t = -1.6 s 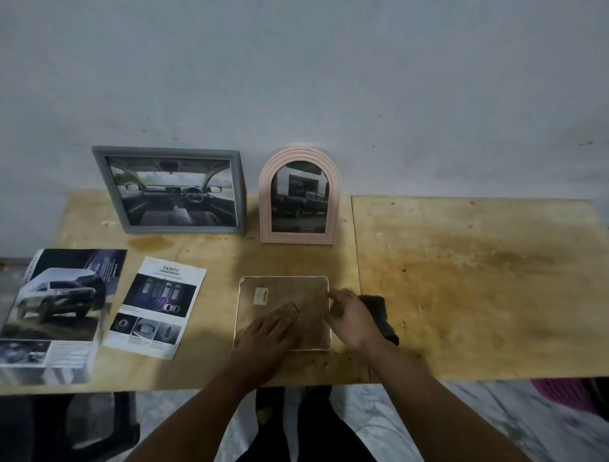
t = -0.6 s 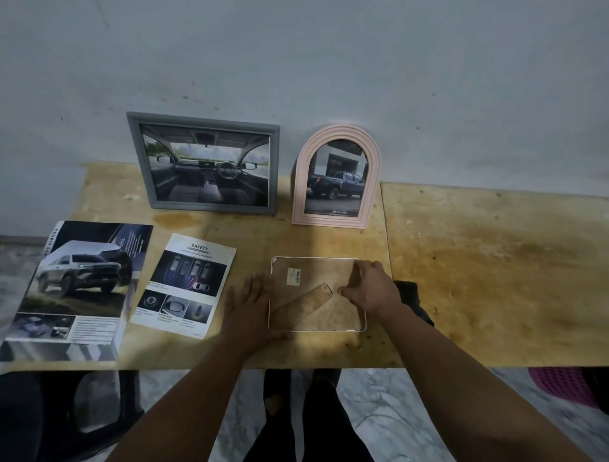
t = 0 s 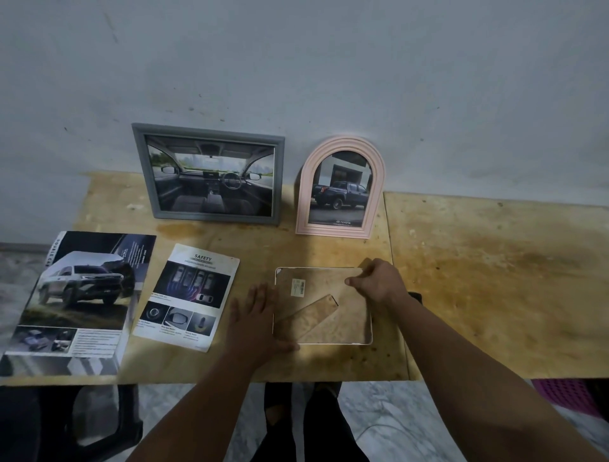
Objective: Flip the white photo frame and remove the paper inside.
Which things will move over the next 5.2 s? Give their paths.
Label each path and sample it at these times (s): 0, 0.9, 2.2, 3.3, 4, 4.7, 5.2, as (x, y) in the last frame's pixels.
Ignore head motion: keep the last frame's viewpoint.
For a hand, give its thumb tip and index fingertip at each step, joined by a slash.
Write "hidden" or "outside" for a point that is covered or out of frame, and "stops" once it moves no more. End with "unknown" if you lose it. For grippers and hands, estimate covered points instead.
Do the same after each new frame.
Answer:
brown back panel: (322, 306) (382, 282) (441, 268) stops
Double Cab car leaflet: hidden (318, 304) (319, 303) (308, 276) (87, 303) (84, 303) (81, 307)
Safety leaflet with yellow truck: (187, 296) (187, 296) (187, 296) (187, 296) (187, 296) (187, 301) (285, 282)
left hand: (298, 344)/(269, 283) (295, 337)/(263, 283) (299, 342)/(268, 281) (254, 295)/(251, 286) (41, 345)/(34, 346) (125, 339)/(114, 335) (254, 288)/(252, 278)
right hand: (345, 281)/(363, 275) (432, 282)/(434, 269) (338, 312)/(361, 274) (346, 243)/(344, 229) (100, 268)/(89, 250) (189, 284)/(194, 246) (309, 268)/(320, 259)

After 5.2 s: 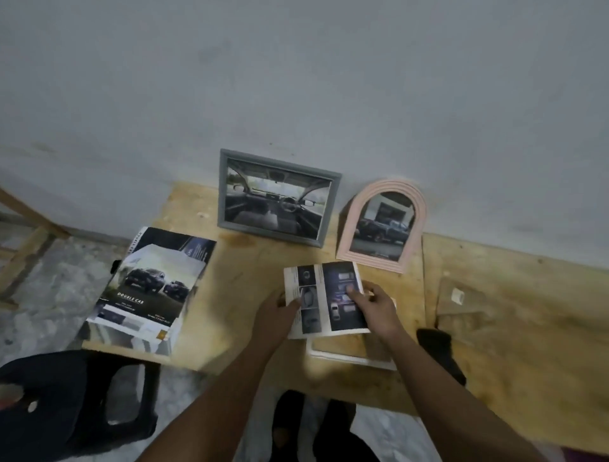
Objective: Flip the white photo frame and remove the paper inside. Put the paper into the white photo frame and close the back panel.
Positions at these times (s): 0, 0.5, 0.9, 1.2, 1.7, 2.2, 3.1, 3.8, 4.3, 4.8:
white photo frame: (352, 340) (352, 340) (353, 327) stops
brown back panel: (476, 314) (476, 314) (476, 314) (470, 317) (461, 320) (461, 306) (347, 326) stops
Safety leaflet with yellow truck: (325, 299) (361, 328) (352, 326) (349, 326) (346, 327) (351, 326) hidden hidden hidden hidden
left hand: (300, 299)/(298, 290) (325, 347)/(312, 317) (326, 342)/(311, 315) (330, 340)/(313, 306) (331, 343)/(315, 310) (335, 338)/(309, 310) (320, 341)/(311, 314) (332, 340)/(329, 299) (327, 345)/(321, 308) (327, 347)/(327, 306)
right hand: (349, 290)/(358, 284) (393, 333)/(405, 319) (377, 329)/(402, 313) (480, 309)/(488, 313) (477, 317)/(524, 334) (492, 306)/(515, 296) (368, 328)/(395, 314) (368, 333)/(381, 303) (380, 355)/(383, 319) (381, 356)/(391, 320)

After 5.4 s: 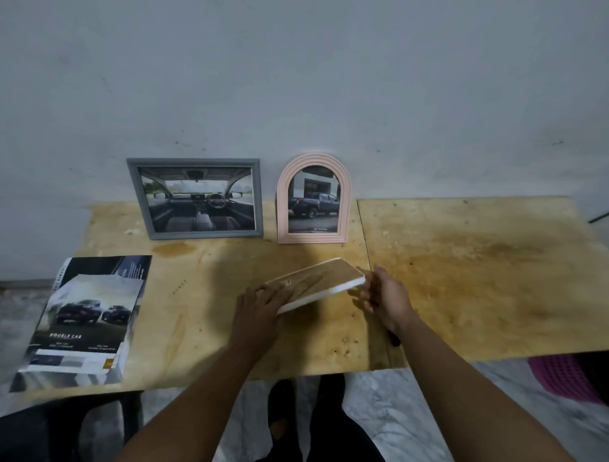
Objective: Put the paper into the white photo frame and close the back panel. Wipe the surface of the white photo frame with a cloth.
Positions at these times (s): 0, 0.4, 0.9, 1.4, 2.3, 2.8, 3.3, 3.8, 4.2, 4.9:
white photo frame: (312, 287) (296, 284) (299, 294) stops
black cloth: (392, 333) (386, 312) (373, 305) (313, 277) (281, 270) (288, 272) (282, 319) (293, 301) (306, 275) (314, 280)
left hand: (285, 312)/(288, 291) (274, 296)/(274, 299) (274, 330)/(264, 330) (284, 319)/(261, 285) (291, 332)/(263, 287) stops
right hand: (374, 269)/(358, 281) (375, 308)/(397, 305) (370, 302)/(372, 304) (320, 283)/(315, 266) (288, 272)/(285, 266) (297, 273)/(291, 263) (289, 320)/(281, 315) (301, 313)/(295, 298) (314, 280)/(310, 271) (329, 296)/(323, 285)

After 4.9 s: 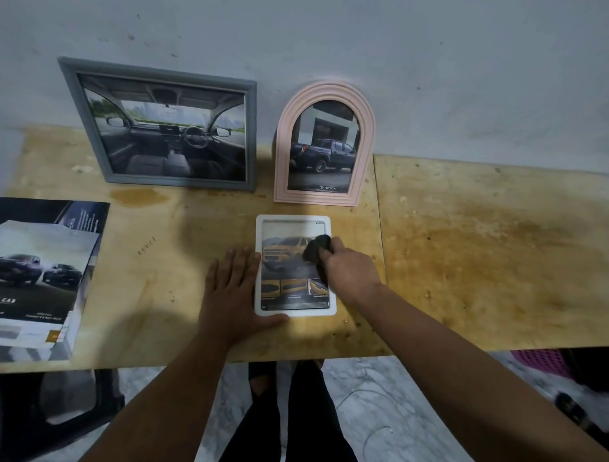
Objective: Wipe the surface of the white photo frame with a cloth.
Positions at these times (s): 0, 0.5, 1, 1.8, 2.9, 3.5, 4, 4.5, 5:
black cloth: (317, 251) (288, 298) (314, 245) (275, 240) (279, 230) (286, 244) (306, 239) (277, 300) (269, 277)
right hand: (333, 271)/(327, 257) (290, 309)/(290, 309) (329, 259)/(326, 248) (280, 256)/(274, 237) (293, 243)/(290, 223) (298, 258)/(295, 239) (322, 261)/(318, 234) (290, 313)/(287, 297) (282, 295)/(273, 275)

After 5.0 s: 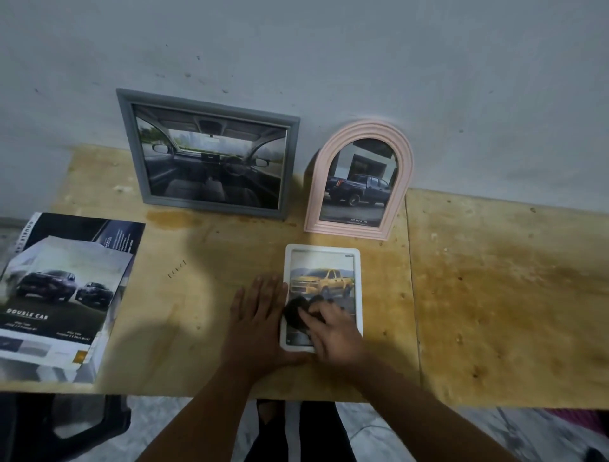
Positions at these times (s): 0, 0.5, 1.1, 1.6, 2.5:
white photo frame: (323, 298) (323, 299) (322, 301) (326, 303) (475, 237)
Safety leaflet with yellow truck: (323, 298) (323, 299) (322, 301) (326, 303) (475, 237)
black cloth: (299, 312) (323, 266) (313, 339) (444, 333) (477, 348)
left hand: (314, 352)/(283, 286) (312, 355)/(283, 288) (314, 364)/(282, 291) (303, 318)/(283, 302) (456, 256)/(449, 233)
right hand: (309, 331)/(301, 308) (332, 276)/(325, 254) (328, 344)/(317, 324) (409, 341)/(454, 322) (495, 250)/(507, 243)

